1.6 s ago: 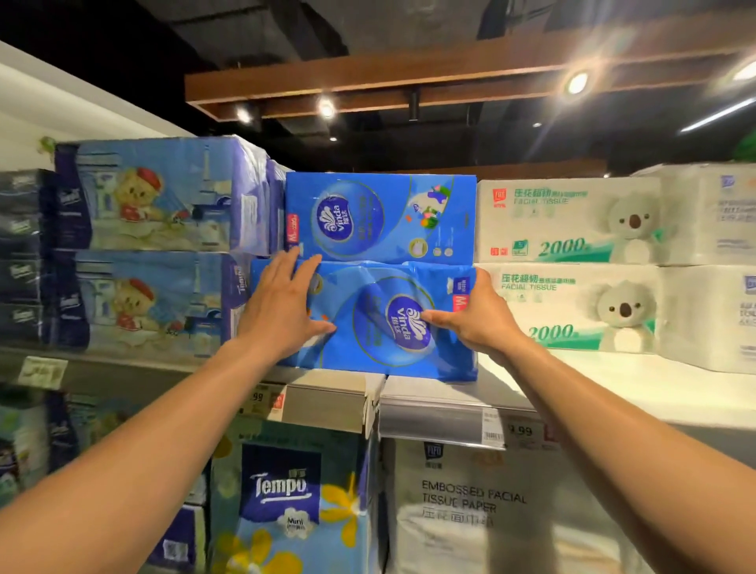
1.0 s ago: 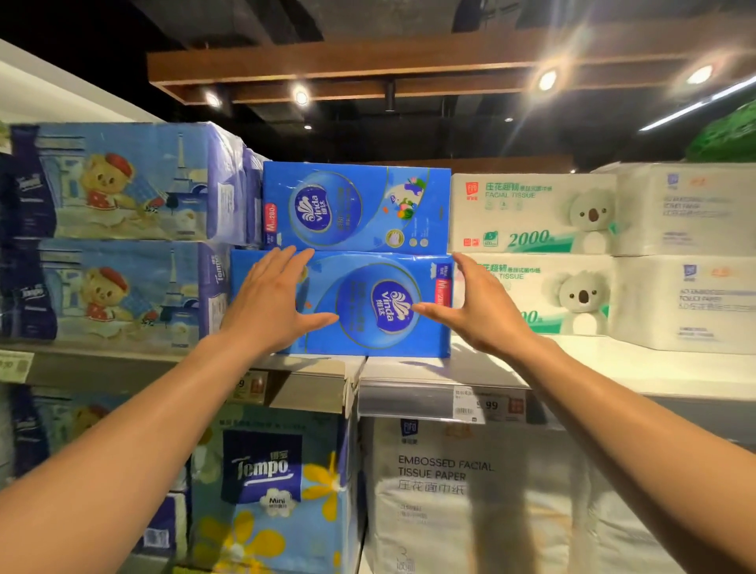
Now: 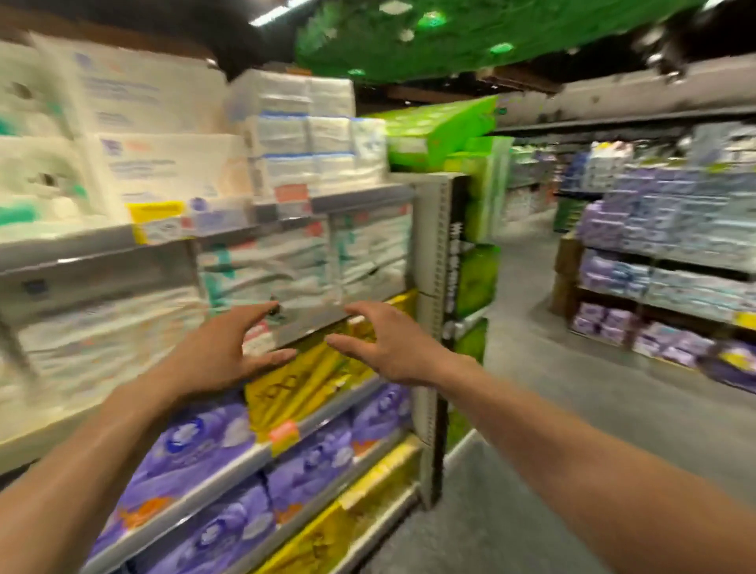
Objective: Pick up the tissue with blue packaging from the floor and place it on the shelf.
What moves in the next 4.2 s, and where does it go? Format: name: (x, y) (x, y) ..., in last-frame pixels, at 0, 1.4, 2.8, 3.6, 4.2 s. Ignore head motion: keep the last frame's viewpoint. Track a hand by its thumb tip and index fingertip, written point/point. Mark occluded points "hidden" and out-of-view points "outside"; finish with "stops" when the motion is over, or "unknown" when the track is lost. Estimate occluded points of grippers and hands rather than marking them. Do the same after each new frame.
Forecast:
left hand: (300, 361)/(281, 304) outside outside outside outside
right hand: (329, 341)/(345, 309) outside outside outside outside

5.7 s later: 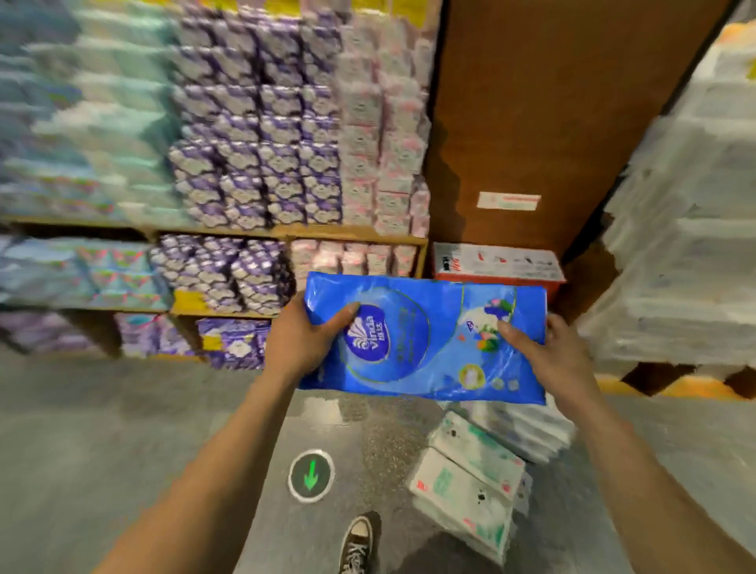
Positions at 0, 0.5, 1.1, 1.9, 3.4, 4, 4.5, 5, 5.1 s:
blue Vinda tissue pack: (425, 338) outside hidden hidden hidden hidden hidden hidden hidden
left hand: (354, 306)/(331, 304) outside unknown
right hand: (498, 328)/(511, 321) (79, 467)/(114, 425) unknown

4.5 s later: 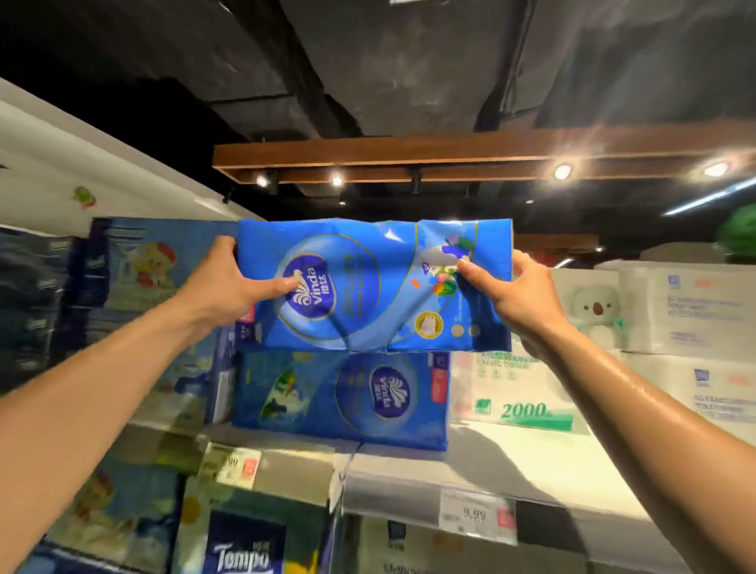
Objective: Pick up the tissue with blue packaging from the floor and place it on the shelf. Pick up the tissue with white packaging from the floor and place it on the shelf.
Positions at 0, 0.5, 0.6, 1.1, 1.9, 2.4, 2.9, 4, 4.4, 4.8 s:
blue Vinda tissue pack: (376, 285) (349, 289) (349, 289) (332, 287) hidden hidden hidden hidden hidden hidden
left hand: (307, 284)/(260, 261) (299, 283)/(278, 232) (298, 283)/(282, 241) (319, 361)/(307, 319) unknown
right hand: (457, 260)/(466, 263) (411, 283)/(420, 281) (407, 284)/(416, 286) (427, 363)/(483, 320) unknown

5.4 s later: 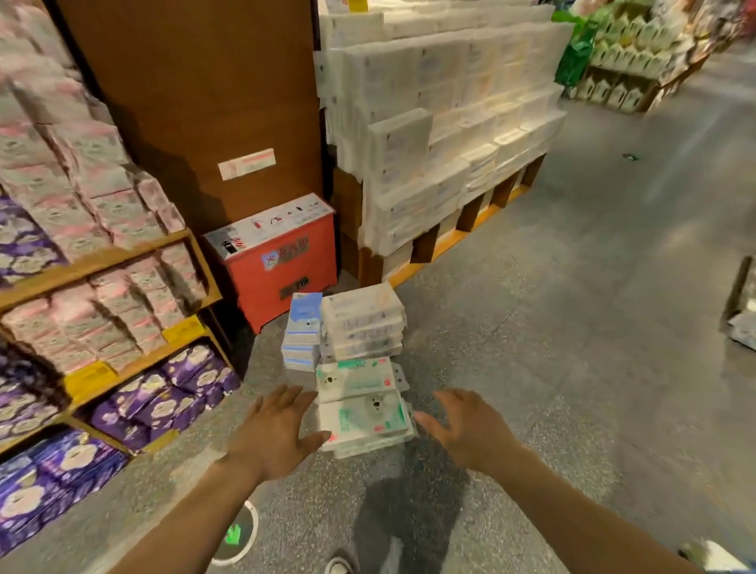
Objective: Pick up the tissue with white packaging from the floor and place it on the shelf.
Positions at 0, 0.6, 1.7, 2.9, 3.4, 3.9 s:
white koala tissue pack: (364, 419) (364, 419) (361, 413) outside hidden hidden
left hand: (333, 431)/(314, 384) (339, 401)/(327, 383) (338, 406)/(320, 405) outside unknown
right hand: (416, 411)/(433, 392) (385, 389)/(398, 382) (381, 402)/(391, 398) (35, 327)/(43, 292) unknown

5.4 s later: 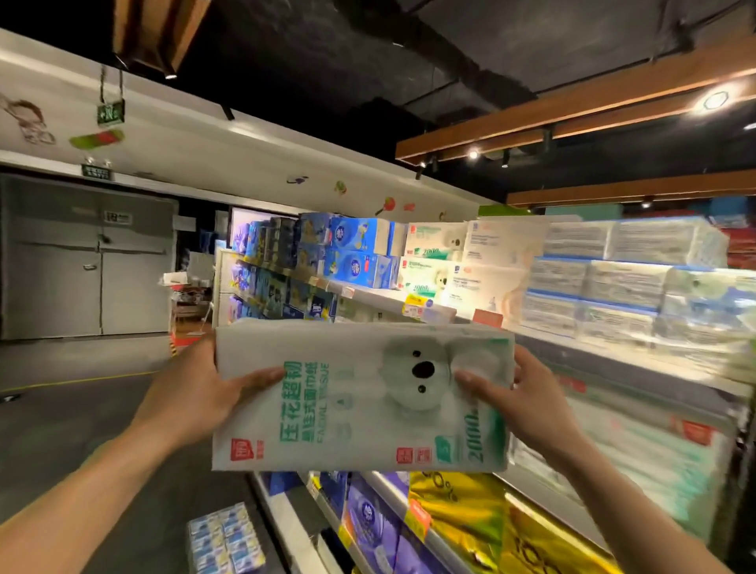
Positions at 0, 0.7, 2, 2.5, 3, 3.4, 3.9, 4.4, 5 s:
white koala tissue pack: (364, 396) (358, 270) (401, 275) (406, 275) (378, 270) (378, 270) hidden hidden hidden
left hand: (285, 374)/(259, 357) (320, 266)/(313, 246) (390, 279)/(394, 250) (393, 278)/(401, 252) (362, 283)/(381, 266) (335, 312)/(375, 303) (244, 471)/(341, 506) unknown
right hand: (459, 377)/(475, 357) (386, 268)/(412, 252) (418, 275)/(436, 274) (420, 273)/(431, 277) (385, 285)/(407, 279) (360, 315)/(389, 310) (270, 528)/outside unknown

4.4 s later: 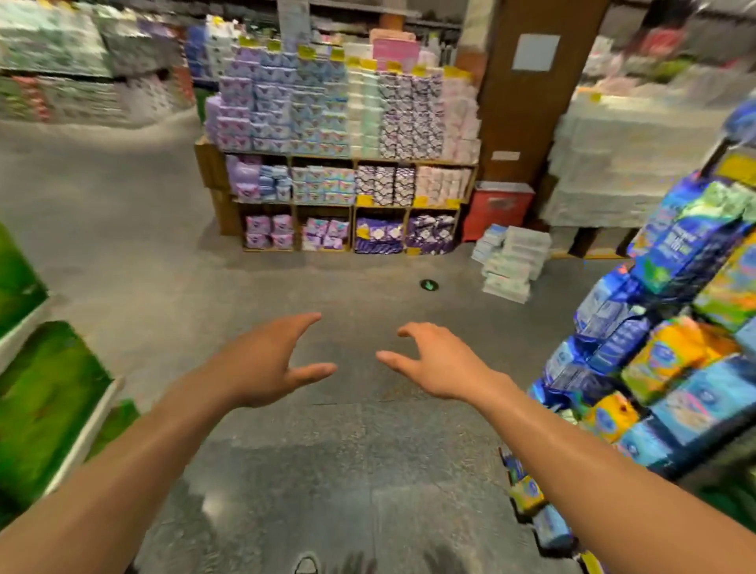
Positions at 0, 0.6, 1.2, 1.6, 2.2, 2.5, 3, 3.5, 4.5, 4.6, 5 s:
white koala tissue pack: (509, 269) (509, 269) (509, 269) (509, 269) (509, 269) (509, 269) (509, 269) (508, 268) (540, 158) (539, 150) (509, 139)
left hand: (338, 368)/(324, 310) (454, 229)/(455, 213) (503, 188)/(500, 183) (523, 173)/(522, 173) (545, 176)/(538, 181) (538, 185)/(533, 184) (511, 236)/(506, 234) (501, 256)/(492, 262) (527, 150)/(522, 157) (526, 141)/(520, 148) (497, 136)/(489, 140)
right hand: (377, 354)/(399, 332) (478, 231)/(494, 239) (519, 191)/(528, 200) (539, 176)/(545, 184) (561, 179)/(565, 187) (559, 186)/(562, 193) (531, 237)/(534, 243) (521, 263)/(522, 267) (555, 151)/(556, 150) (553, 142)/(553, 142) (518, 130)/(519, 129)

